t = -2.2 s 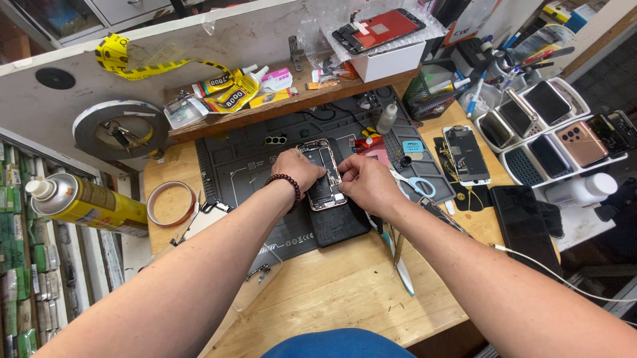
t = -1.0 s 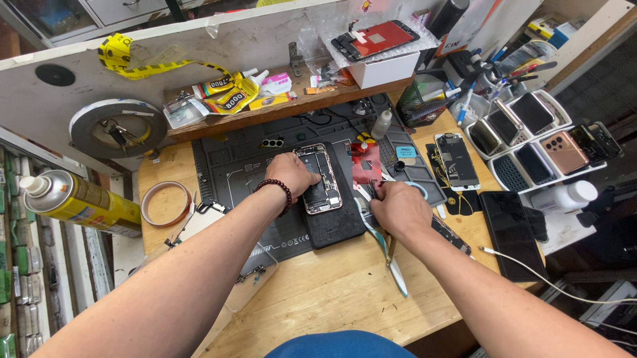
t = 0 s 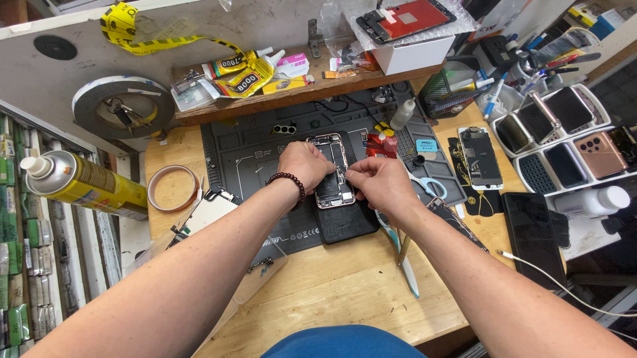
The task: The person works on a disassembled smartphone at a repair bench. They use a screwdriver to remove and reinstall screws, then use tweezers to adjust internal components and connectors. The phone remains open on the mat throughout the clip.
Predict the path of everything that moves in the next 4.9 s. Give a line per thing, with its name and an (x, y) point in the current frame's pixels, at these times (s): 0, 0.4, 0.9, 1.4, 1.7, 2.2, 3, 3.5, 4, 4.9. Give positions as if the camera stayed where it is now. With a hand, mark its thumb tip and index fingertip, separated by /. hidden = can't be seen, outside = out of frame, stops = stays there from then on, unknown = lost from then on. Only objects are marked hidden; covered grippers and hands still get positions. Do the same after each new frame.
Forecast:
left hand: (335, 169)/(323, 167) (335, 168)/(322, 166) (334, 169)/(323, 168) (332, 169)/(320, 167) (332, 170)/(320, 167) (314, 160)/(303, 156) (309, 142)/(308, 137) (313, 146)/(310, 143) stops
right hand: (346, 175)/(347, 175) (345, 176)/(346, 174) (345, 175)/(346, 174) (342, 175)/(346, 174) (343, 175)/(345, 175) (352, 171)/(355, 171) (337, 153)/(337, 143) (335, 165)/(330, 155) (336, 164)/(331, 154) (364, 158)/(365, 148)

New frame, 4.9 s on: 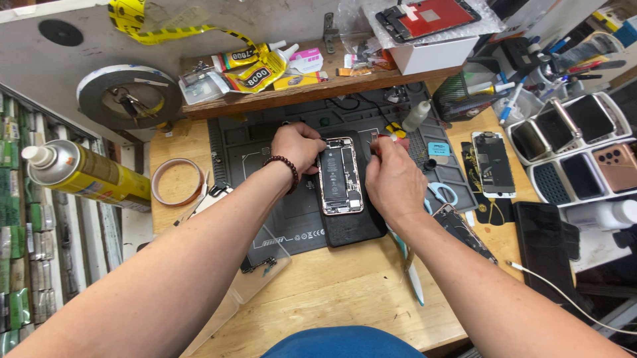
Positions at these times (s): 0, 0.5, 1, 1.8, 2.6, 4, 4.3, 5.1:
left hand: (324, 145)/(320, 140) (325, 147)/(322, 143) (330, 146)/(324, 142) (326, 145)/(322, 142) (337, 143)/(336, 139) (338, 169)/(332, 172) (348, 158)/(337, 152) (349, 153)/(346, 142)
right hand: (373, 159)/(375, 149) (338, 161)/(329, 150) (340, 161)/(329, 150) (369, 150)/(370, 144) (393, 160)/(394, 149) (361, 153)/(363, 144) (368, 154)/(372, 143) (364, 153)/(363, 144)

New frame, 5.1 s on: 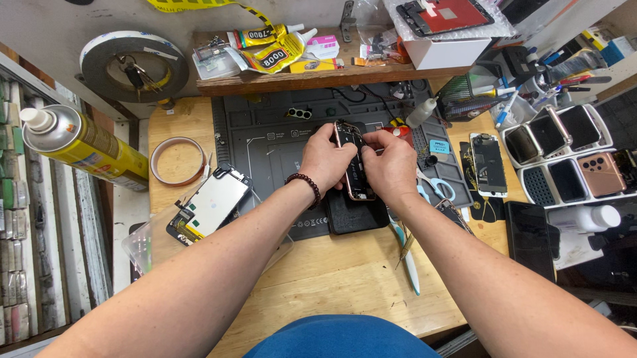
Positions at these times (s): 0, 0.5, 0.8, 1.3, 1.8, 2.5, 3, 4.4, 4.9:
left hand: (351, 145)/(348, 135) (350, 146)/(349, 135) (350, 146)/(350, 136) (349, 146)/(347, 134) (348, 147)/(346, 136) (346, 148)/(345, 139) (345, 147)/(346, 141) (345, 151)/(342, 143) (347, 162)/(323, 126)
right hand: (365, 147)/(365, 138) (365, 149)/(364, 141) (364, 148)/(363, 140) (363, 148)/(362, 140) (362, 149)/(359, 139) (362, 149)/(359, 141) (361, 149)/(360, 141) (363, 149)/(361, 141) (391, 157)/(401, 152)

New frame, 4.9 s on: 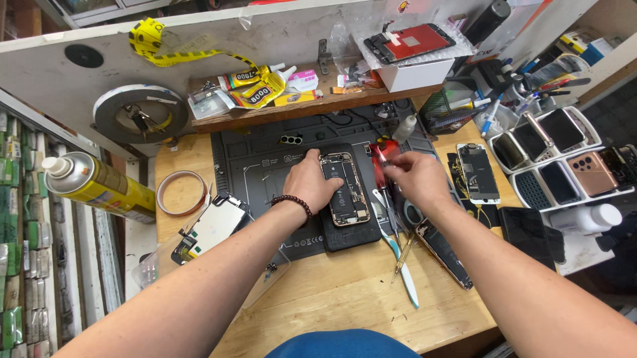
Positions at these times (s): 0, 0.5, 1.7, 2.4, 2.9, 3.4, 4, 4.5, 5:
gold precision screwdriver: (402, 259) (402, 259) (374, 179) (320, 183) (323, 195) (328, 197) (317, 191) (293, 162) (261, 157)
left hand: (341, 181)/(316, 149) (324, 207)/(318, 201) (290, 211)/(291, 215) (308, 206)/(309, 212) (305, 211)/(304, 225) (317, 214)/(317, 204) (320, 212)/(319, 202) (259, 192)/(260, 179) (233, 185)/(229, 174)
right hand: (385, 172)/(395, 166) (385, 194)/(392, 195) (369, 182)/(374, 184) (325, 179)/(327, 162) (328, 188)/(333, 173) (323, 197)/(328, 193) (311, 197)/(317, 196) (301, 157)/(306, 145) (268, 153)/(270, 148)

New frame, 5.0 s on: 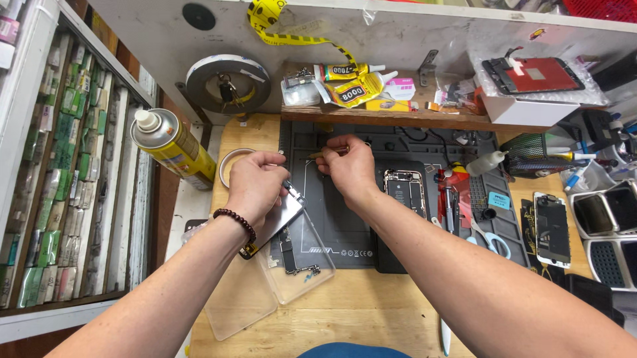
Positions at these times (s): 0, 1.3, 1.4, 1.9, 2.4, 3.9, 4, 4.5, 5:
gold precision screwdriver: (324, 154) (422, 165) (418, 156) (415, 162) (413, 168) (415, 150) (413, 152) (414, 155) (413, 157)
left hand: (285, 174)/(283, 161) (347, 170)/(348, 162) (354, 170)/(356, 160) (361, 180)/(358, 160) (358, 172)/(360, 160) (356, 176)/(361, 169) (356, 176)/(360, 169) (356, 178)/(360, 172) (358, 178)/(360, 176)
right hand: (325, 149)/(327, 145) (429, 160)/(432, 130) (407, 165)/(408, 129) (373, 184)/(375, 143) (393, 173)/(397, 144) (416, 145)/(450, 110) (412, 148)/(447, 112) (413, 151)/(445, 115) (412, 154)/(444, 118)

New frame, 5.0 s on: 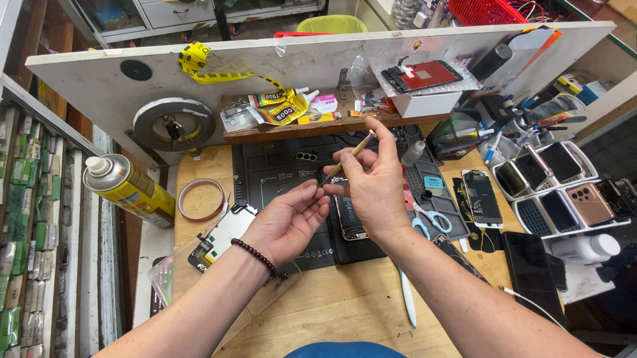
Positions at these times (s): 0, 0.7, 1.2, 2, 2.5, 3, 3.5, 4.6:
gold precision screwdriver: (348, 157) (353, 166) (351, 167) (351, 170) (352, 170) (352, 169) (352, 169) (397, 161)
left hand: (310, 186)/(312, 184) (313, 188)/(316, 188) (313, 190)/(316, 192) (314, 192)/(317, 195) (313, 193)/(318, 193) (315, 190)/(319, 194) (315, 193)/(319, 196) (341, 179)/(343, 168)
right hand: (345, 154)/(366, 120) (351, 160)/(372, 135) (350, 161)/(370, 135) (350, 163)/(370, 137) (350, 163)/(371, 136) (351, 163)/(371, 136) (351, 164)/(372, 135) (392, 159)/(409, 149)

